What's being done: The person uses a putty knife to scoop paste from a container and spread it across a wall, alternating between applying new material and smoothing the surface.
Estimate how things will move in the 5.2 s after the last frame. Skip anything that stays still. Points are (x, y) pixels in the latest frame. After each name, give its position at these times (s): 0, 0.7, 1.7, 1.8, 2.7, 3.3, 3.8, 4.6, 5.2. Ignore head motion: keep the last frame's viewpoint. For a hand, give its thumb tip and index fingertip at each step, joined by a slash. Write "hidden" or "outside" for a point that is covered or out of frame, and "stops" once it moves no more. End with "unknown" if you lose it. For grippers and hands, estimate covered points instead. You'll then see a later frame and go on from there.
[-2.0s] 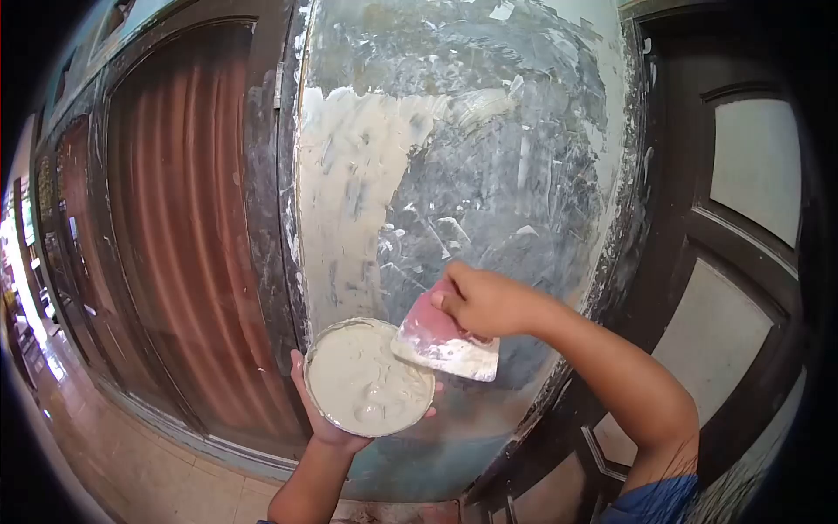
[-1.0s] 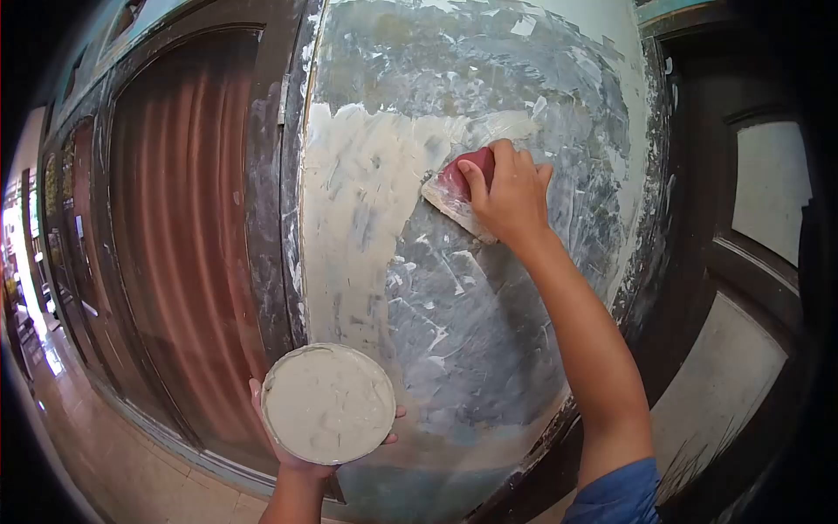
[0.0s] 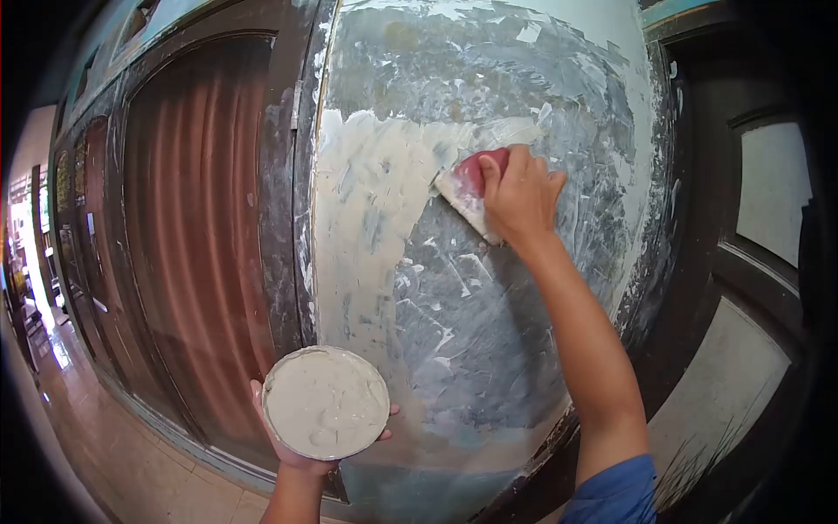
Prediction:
round container of beige paste: (326, 402) (319, 406) (364, 439) (364, 446) (362, 440) (366, 443) (370, 448) (295, 454) (295, 453)
red plastic putty knife: (473, 191) (488, 183) (435, 405) (441, 413) (428, 402) (420, 404) (414, 417) (433, 381) (427, 390)
left hand: (249, 379)/(334, 352) (244, 382)/(329, 357) (298, 408)/(375, 395) (299, 413)/(379, 403) (293, 409)/(376, 401) (308, 411)/(381, 403) (306, 415)/(378, 406) (240, 441)/(291, 422) (242, 441)/(293, 421)
right hand: (478, 161)/(504, 161) (498, 157)/(523, 160) (418, 378)/(433, 380) (427, 390)/(443, 385) (446, 443)/(425, 431) (438, 446)/(416, 434) (440, 450)/(414, 433) (442, 377)/(444, 368) (438, 385)/(438, 376)

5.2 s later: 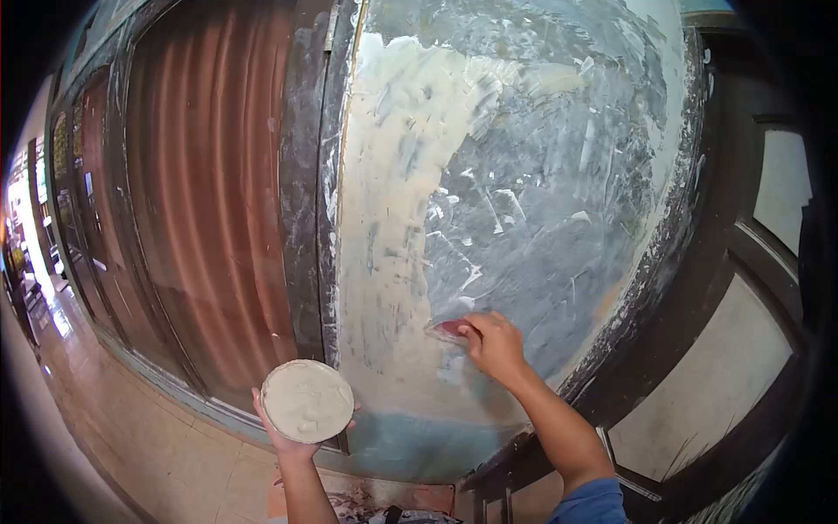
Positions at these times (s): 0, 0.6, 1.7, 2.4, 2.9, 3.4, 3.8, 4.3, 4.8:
round container of beige paste: (308, 401) (314, 405) (317, 407) (320, 411) (323, 411) (330, 407) (350, 398) (376, 391) (388, 397)
red plastic putty knife: (450, 331) (465, 315) (459, 308) (446, 336) (446, 343) (459, 330) (449, 344) (455, 355) (462, 364)
left hand: (251, 390)/(306, 365) (257, 391)/(316, 370) (258, 392)/(318, 370) (262, 394)/(324, 374) (263, 394)/(326, 374) (269, 392)/(333, 373) (282, 370)/(358, 354) (308, 357)/(380, 342) (325, 360)/(389, 346)
right hand: (462, 327)/(462, 318) (479, 312)/(478, 306) (472, 310)/(470, 303) (462, 332)/(462, 327) (462, 345)/(458, 338) (471, 330)/(470, 325) (474, 355)/(463, 344) (462, 404)/(444, 390) (472, 400)/(454, 388)

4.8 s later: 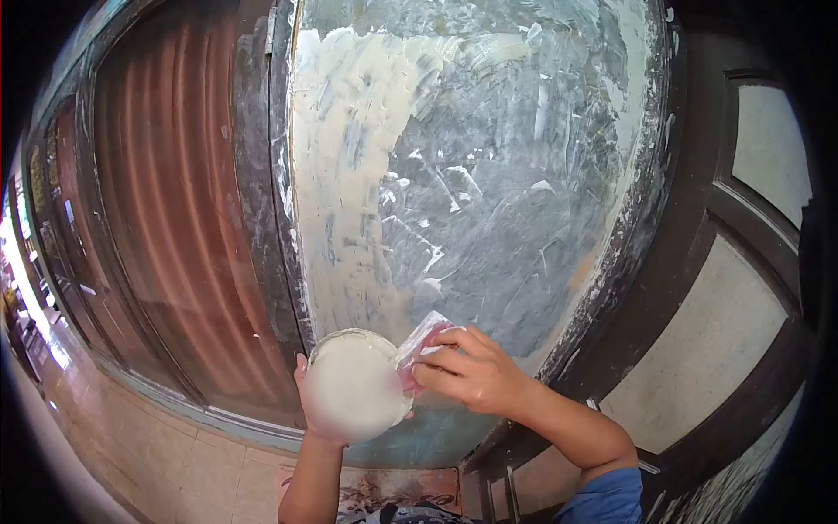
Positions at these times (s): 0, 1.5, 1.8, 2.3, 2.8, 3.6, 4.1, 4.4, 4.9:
round container of beige paste: (359, 385) (330, 393) (337, 393) (335, 396) (337, 397) (332, 395) (327, 394) (329, 395) (353, 395)
red plastic putty knife: (423, 347) (420, 277) (424, 262) (420, 281) (417, 274) (420, 270) (423, 261) (423, 265) (425, 343)
left hand: (294, 354)/(356, 335) (262, 373)/(335, 351) (270, 370)/(346, 352) (269, 374)/(344, 353) (267, 374)/(344, 354) (265, 371)/(338, 351) (262, 372)/(333, 352) (263, 373)/(335, 354) (288, 366)/(370, 353)
right hand: (439, 383)/(417, 372) (433, 270)/(434, 266) (440, 257)/(441, 253) (434, 278)/(434, 272) (429, 268)/(429, 266) (432, 272)/(433, 269) (437, 256)/(438, 249) (434, 267)/(435, 265) (420, 319)/(419, 323)

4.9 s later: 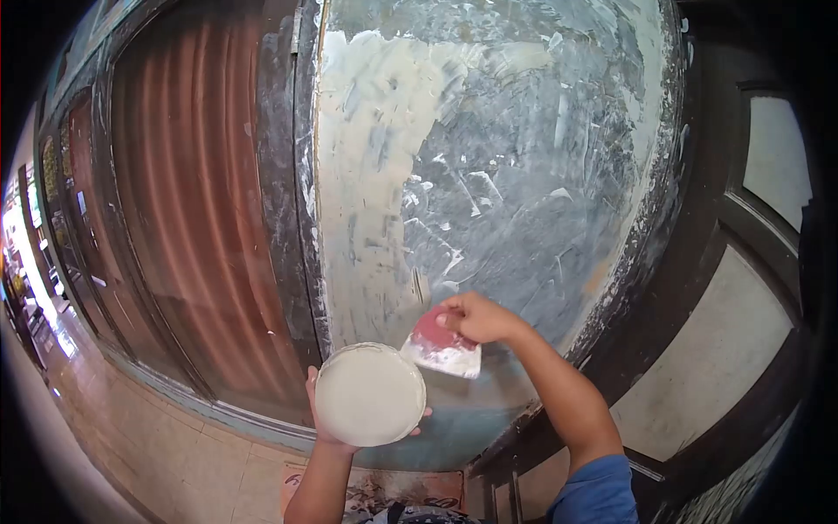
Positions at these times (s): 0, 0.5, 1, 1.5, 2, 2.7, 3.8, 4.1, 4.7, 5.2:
round container of beige paste: (369, 394) (373, 387) (371, 389) (366, 385) (353, 384) (336, 391) (329, 399) (330, 401) (334, 406) (391, 408)
red plastic putty knife: (441, 345) (427, 323) (421, 331) (430, 331) (438, 274) (438, 290) (437, 297) (436, 250) (442, 243) (462, 352)
left hand: (305, 363)/(388, 352) (304, 356)/(388, 345) (306, 357)/(389, 348) (299, 356)/(382, 344) (288, 361)/(362, 344) (272, 371)/(345, 351) (263, 379)/(341, 360) (263, 378)/(343, 362) (267, 386)/(344, 364) (320, 381)/(407, 364)
right hand: (438, 321)/(436, 325) (442, 363)/(424, 354) (437, 371)/(421, 362) (457, 349)/(438, 338) (453, 270)/(450, 261) (451, 290)/(445, 282) (450, 288)/(448, 280) (450, 241)/(451, 237) (457, 233)/(456, 226) (453, 330)/(445, 332)

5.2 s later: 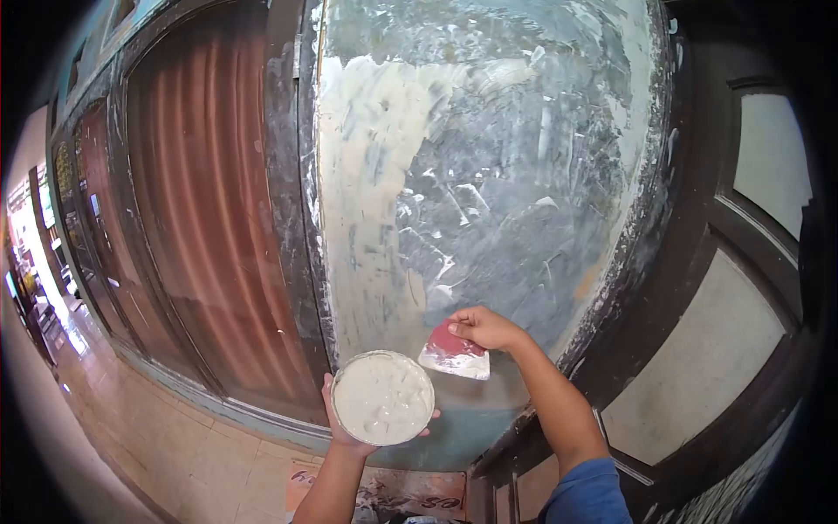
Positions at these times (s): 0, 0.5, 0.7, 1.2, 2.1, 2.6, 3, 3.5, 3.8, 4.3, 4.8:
round container of beige paste: (382, 398) (410, 422) (400, 420) (388, 405) (384, 403) (366, 401) (347, 398) (343, 398) (340, 399) (335, 400) (329, 401)
red plastic putty knife: (454, 351) (470, 380) (468, 371) (452, 373) (438, 360) (451, 303) (428, 279) (428, 268) (429, 290) stops
left hand: (320, 372)/(398, 359) (354, 391)/(426, 384) (344, 394)/(415, 386) (337, 375)/(408, 374) (339, 365)/(406, 374) (317, 363)/(390, 370) (295, 363)/(365, 365) unknown
right hand: (446, 330)/(439, 333) (466, 360)/(462, 364) (485, 364)/(480, 358) (470, 403)/(448, 392) (455, 400)/(434, 384) (468, 297)/(469, 287) (442, 274)/(440, 266) (446, 265)/(445, 257) (441, 283)/(441, 277) stops

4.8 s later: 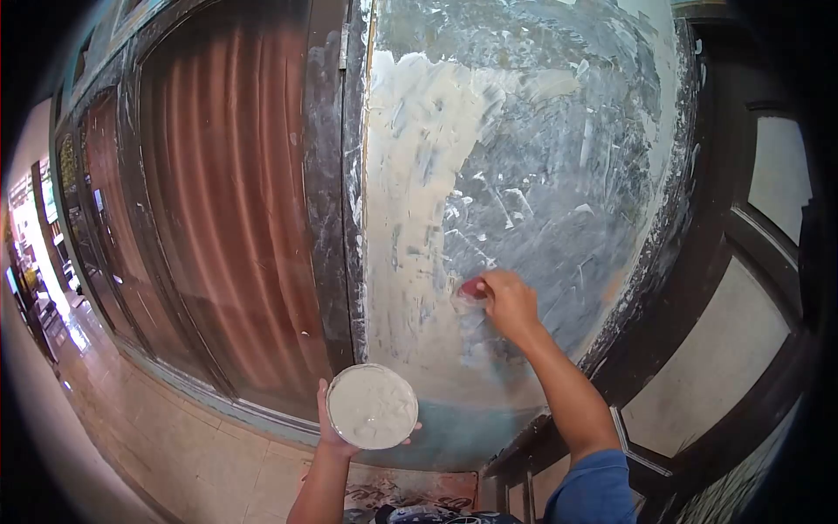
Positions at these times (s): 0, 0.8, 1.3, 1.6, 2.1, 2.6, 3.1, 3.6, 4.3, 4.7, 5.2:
round container of beige paste: (372, 406) (368, 407) (366, 407) (388, 408) (384, 402) (370, 398) (358, 407) (398, 414) (383, 415) (405, 404) (417, 407)
red plastic putty knife: (471, 292) (476, 283) (477, 261) (440, 368) (439, 357) (432, 364) (422, 366) (449, 361) (514, 369) (519, 384) (515, 380)
right hand: (483, 286)/(481, 280) (490, 276)/(489, 270) (493, 242)/(493, 235) (432, 345)/(429, 348) (465, 361)/(452, 349) (448, 406)/(431, 393) (441, 413)/(425, 398) (468, 399)/(452, 383) (527, 366)/(526, 362) (532, 379)/(531, 375) (525, 378)/(525, 373)

